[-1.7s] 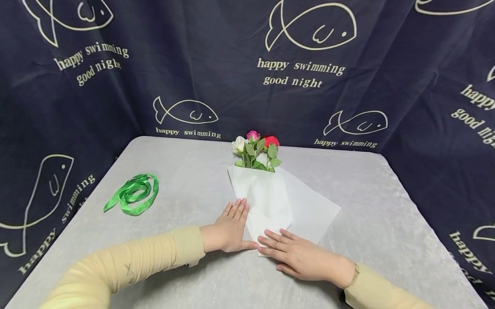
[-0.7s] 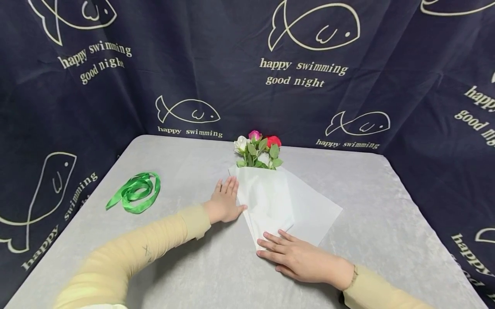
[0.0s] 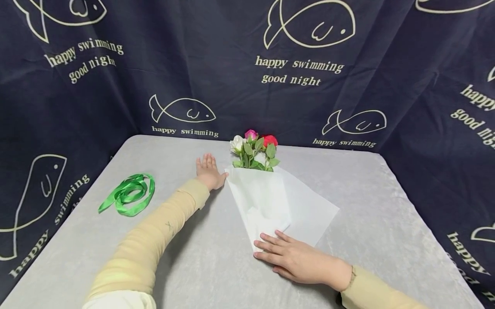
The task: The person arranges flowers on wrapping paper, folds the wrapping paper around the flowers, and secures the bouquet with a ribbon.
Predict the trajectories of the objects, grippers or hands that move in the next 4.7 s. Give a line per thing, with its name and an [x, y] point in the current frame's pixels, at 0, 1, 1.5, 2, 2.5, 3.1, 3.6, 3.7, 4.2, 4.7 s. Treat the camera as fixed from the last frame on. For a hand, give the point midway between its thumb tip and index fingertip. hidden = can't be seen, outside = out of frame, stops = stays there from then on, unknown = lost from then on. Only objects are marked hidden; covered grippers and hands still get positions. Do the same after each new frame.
left hand: [225, 165] [219, 161] [240, 179] [251, 249] [257, 272] [261, 271] stops
right hand: [268, 264] [268, 262] [270, 258] [272, 258] [277, 258] [278, 257] [284, 244] [287, 241] [296, 231] [319, 207]

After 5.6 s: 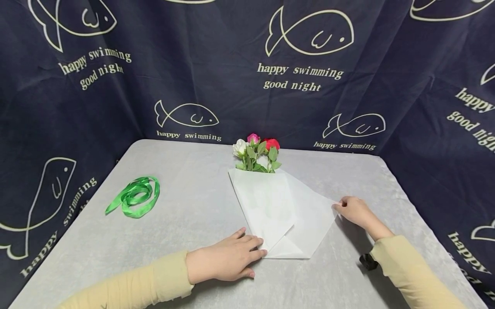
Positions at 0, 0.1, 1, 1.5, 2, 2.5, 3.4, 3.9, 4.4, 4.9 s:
white wrapping paper: [278, 209] [279, 209] [274, 208] [268, 206] [260, 205] [257, 204] [255, 206] [261, 203] [261, 204] [257, 204]
right hand: [343, 209] [342, 208] [322, 182] [304, 169] [288, 162] [272, 163] [269, 168] [291, 164] [286, 163] [265, 169]

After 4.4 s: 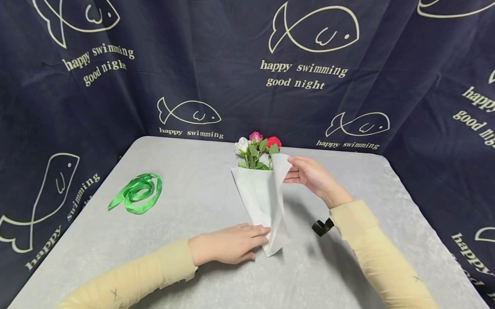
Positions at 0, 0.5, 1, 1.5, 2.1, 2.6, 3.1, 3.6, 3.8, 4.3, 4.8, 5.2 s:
white wrapping paper: [263, 202] [258, 203] [254, 204] [254, 204] [250, 202] stops
left hand: [266, 250] [265, 251] [261, 257] [268, 274] [275, 248] [272, 246] [274, 246] [272, 245] [273, 246] [272, 251] [271, 255] [271, 262]
right hand: [288, 162] [267, 167] [261, 173] [259, 174] [256, 178] [272, 173] [278, 186] [274, 193] [274, 194] [274, 189] [266, 207] [266, 207]

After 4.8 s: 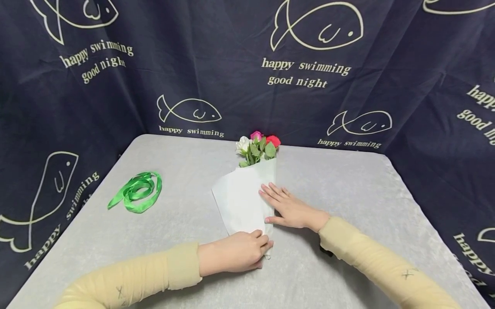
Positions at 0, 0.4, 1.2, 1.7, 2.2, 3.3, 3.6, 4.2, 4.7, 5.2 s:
right hand: [267, 207] [267, 207] [269, 206] [274, 204] [276, 191] [278, 183] [278, 189] [278, 198] [276, 204] [276, 212]

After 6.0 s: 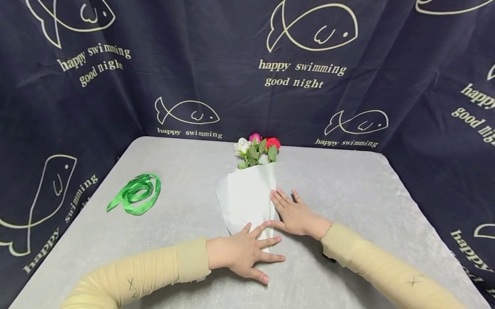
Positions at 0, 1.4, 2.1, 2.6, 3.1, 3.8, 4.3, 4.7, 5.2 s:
white wrapping paper: [249, 204] [250, 203] [250, 203] [250, 204] [249, 203] [252, 200] [250, 198] [252, 201] [260, 201]
left hand: [282, 273] [282, 272] [272, 249] [272, 252] [274, 249] [274, 245] [268, 250] [269, 253] [278, 256]
right hand: [274, 208] [277, 175] [284, 203] [288, 210] [284, 220] [272, 216] [269, 221] [270, 222] [278, 223]

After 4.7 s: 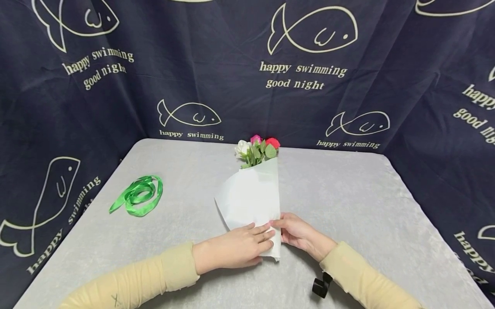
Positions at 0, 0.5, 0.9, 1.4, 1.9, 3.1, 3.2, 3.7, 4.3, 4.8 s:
white wrapping paper: [253, 202] [261, 202] [276, 201] [300, 200] [317, 200] [317, 204] stops
bunch of artificial roses: [257, 151] [263, 149] [279, 143] [304, 143] [317, 147] [316, 151] stops
left hand: [271, 254] [279, 257] [290, 253] [304, 245] [313, 235] [318, 241] [318, 241] unknown
right hand: [271, 223] [279, 224] [293, 224] [318, 220] [334, 220] [347, 211] [346, 209] [331, 210] [325, 209] [325, 210]

